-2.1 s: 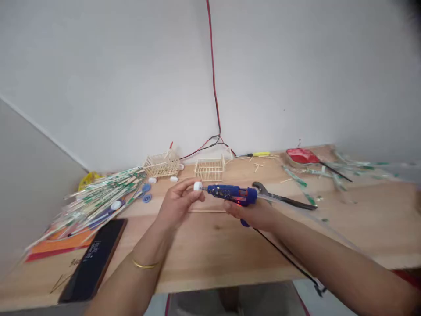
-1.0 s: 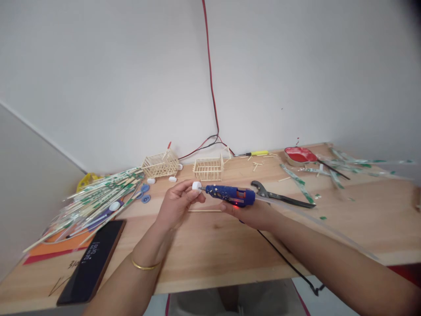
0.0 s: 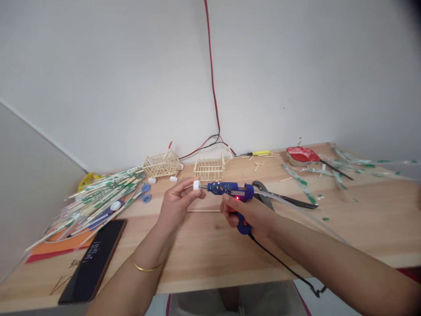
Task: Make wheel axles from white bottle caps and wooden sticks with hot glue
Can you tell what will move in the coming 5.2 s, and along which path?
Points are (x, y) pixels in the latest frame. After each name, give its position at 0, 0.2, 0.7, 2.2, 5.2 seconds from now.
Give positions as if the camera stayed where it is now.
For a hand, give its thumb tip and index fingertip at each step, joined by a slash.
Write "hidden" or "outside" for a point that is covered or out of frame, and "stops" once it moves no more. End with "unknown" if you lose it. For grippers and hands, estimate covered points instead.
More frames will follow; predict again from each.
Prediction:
blue hot glue gun: (233, 191) (233, 189) (232, 196) (227, 199) (240, 183)
right hand: (222, 194)/(229, 213) (226, 189)/(229, 209) (221, 205)/(218, 196) (217, 207)/(225, 207) (232, 185)/(234, 202)

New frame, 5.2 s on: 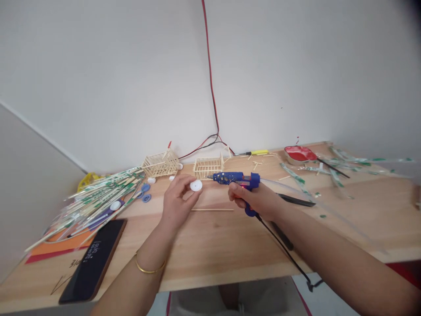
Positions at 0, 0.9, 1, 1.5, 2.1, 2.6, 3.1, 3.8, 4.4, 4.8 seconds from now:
blue hot glue gun: (238, 181) (271, 174) (277, 184) (263, 177) (263, 196) (257, 196) (268, 194) stops
white bottle cap: (196, 185) (176, 180) (191, 186) (198, 190) (212, 214) (203, 201) stops
white bottle cap: (172, 190) (172, 190) (172, 190) (172, 190) (172, 190) (172, 190) (172, 190) (167, 188) (192, 211) hidden
thin wooden stick: (210, 210) (210, 210) (210, 210) (210, 210) (210, 210) (210, 210) (210, 210) (212, 214) (226, 200) (224, 181)
black cutting pliers: (271, 204) (271, 204) (264, 203) (257, 171) (262, 170) stops
left hand: (198, 189)/(197, 181) (182, 183)/(177, 177) (195, 189)/(190, 184) (203, 195)/(199, 190) (209, 216)/(211, 212) (202, 205)/(206, 203) (166, 184)/(168, 179) (173, 194)/(175, 186) (195, 219)/(196, 209) (204, 206)/(203, 204)
right hand: (230, 184)/(232, 200) (269, 185)/(272, 186) (271, 196)/(276, 196) (263, 189)/(263, 184) (263, 210)/(265, 204) (254, 203)/(257, 203) (221, 211)/(222, 215) (221, 212)/(220, 211) (222, 199)/(230, 203) (217, 187)/(217, 193)

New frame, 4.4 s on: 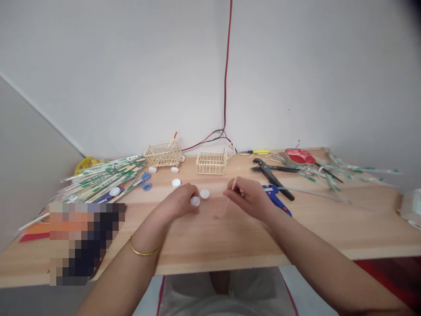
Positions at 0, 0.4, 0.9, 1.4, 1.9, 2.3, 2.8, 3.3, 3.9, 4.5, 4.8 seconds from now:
white bottle cap: (205, 194) (206, 195) (206, 195) (207, 195) (207, 192) (206, 179) (204, 176) (202, 174) (205, 188) (208, 185) (212, 189)
thin wooden stick: (231, 193) (229, 175) (218, 173) (217, 174) (216, 170) (230, 175) (233, 188) (235, 194) (217, 182) (185, 167) (188, 167)
left hand: (197, 209)/(198, 200) (205, 198)/(204, 196) (206, 197)/(206, 197) (205, 197)/(206, 198) (205, 197)/(210, 188) (206, 185)/(205, 176) (205, 180)/(204, 174) (202, 179)/(204, 173) (212, 189)/(213, 187) (206, 179)/(208, 182) (211, 188)/(213, 188)
right hand: (228, 191)/(234, 196) (223, 180)/(221, 186) (214, 181)/(215, 188) (211, 183)/(213, 190) (210, 178)/(213, 185) (218, 179)/(215, 182) (217, 186)/(211, 184) (219, 187)/(213, 187) (214, 188)/(211, 182) (209, 195)/(209, 179) (208, 194)/(208, 188)

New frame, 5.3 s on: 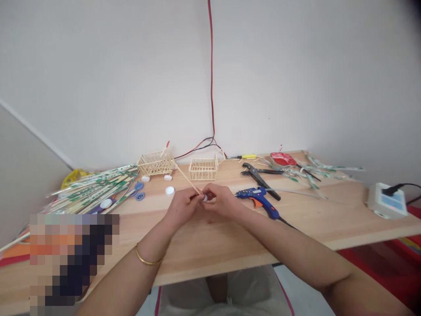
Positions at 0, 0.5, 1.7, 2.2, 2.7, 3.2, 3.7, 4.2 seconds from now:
blue hot glue gun: (255, 194) (255, 194) (255, 179) (231, 184) (230, 189) (228, 189) (238, 194) (238, 195)
thin wooden stick: (185, 176) (178, 174) (172, 172) (165, 176) (167, 177) (168, 171) (224, 176) (248, 222)
left hand: (203, 196)/(207, 200) (196, 189)/(197, 192) (194, 185)/(193, 184) (186, 180)/(184, 181) (187, 181)/(186, 182) (185, 180)/(185, 179) (208, 199)/(211, 199) (214, 221)/(216, 229)
right hand: (203, 203)/(203, 199) (204, 207)/(202, 200) (252, 199)/(246, 190) (223, 194)/(225, 199) (221, 195)/(223, 201) (226, 199)/(227, 200) (252, 197)/(254, 201) unknown

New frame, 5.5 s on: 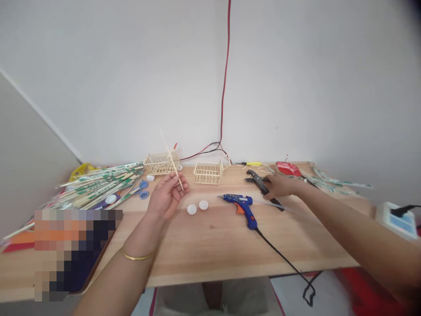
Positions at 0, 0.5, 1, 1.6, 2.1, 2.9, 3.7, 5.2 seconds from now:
thin wooden stick: (172, 162) (174, 166) (195, 174) (197, 174) (190, 175) (199, 177) (197, 179) (200, 176)
black cutting pliers: (259, 181) (260, 168) (275, 160) (231, 193) (263, 180) (264, 183) hidden (265, 183)
left hand: (182, 178)/(181, 176) (179, 177)/(179, 177) (196, 187)/(196, 189) (195, 186)/(195, 193) (191, 184)/(190, 183) (197, 182)/(197, 184) (196, 186)/(196, 188) (201, 181)/(202, 184)
right hand: (265, 198)/(264, 180) (263, 180)/(260, 173) (276, 179)/(260, 169) (241, 214)/(235, 208) (262, 192)/(271, 182) (260, 192)/(268, 185) unknown

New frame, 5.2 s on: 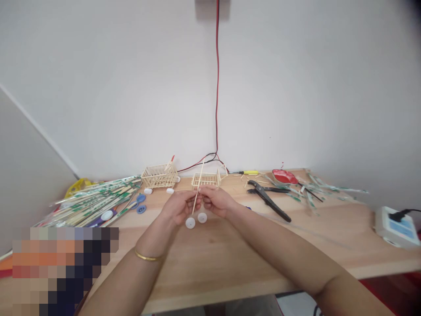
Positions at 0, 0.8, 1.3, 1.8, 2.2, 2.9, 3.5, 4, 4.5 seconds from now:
thin wooden stick: (198, 188) (208, 177) (204, 175) (194, 179) (193, 183) (197, 180) (208, 185) (208, 186) (208, 188)
black cutting pliers: (261, 191) (261, 191) (261, 191) (261, 193) (283, 167) (210, 200) (208, 203) stops
left hand: (199, 193)/(200, 195) (204, 192)/(204, 196) (201, 190)/(200, 193) (194, 196)/(194, 200) (192, 197)/(193, 200) (192, 195)/(193, 200) (198, 201)/(199, 206) stops
right hand: (196, 190)/(198, 192) (210, 193)/(205, 189) (270, 201)/(271, 183) (273, 208)/(267, 190) (283, 190)/(266, 174) (224, 218)/(212, 198) (220, 219)/(214, 208) (221, 220)/(217, 212) (219, 221)/(222, 216)

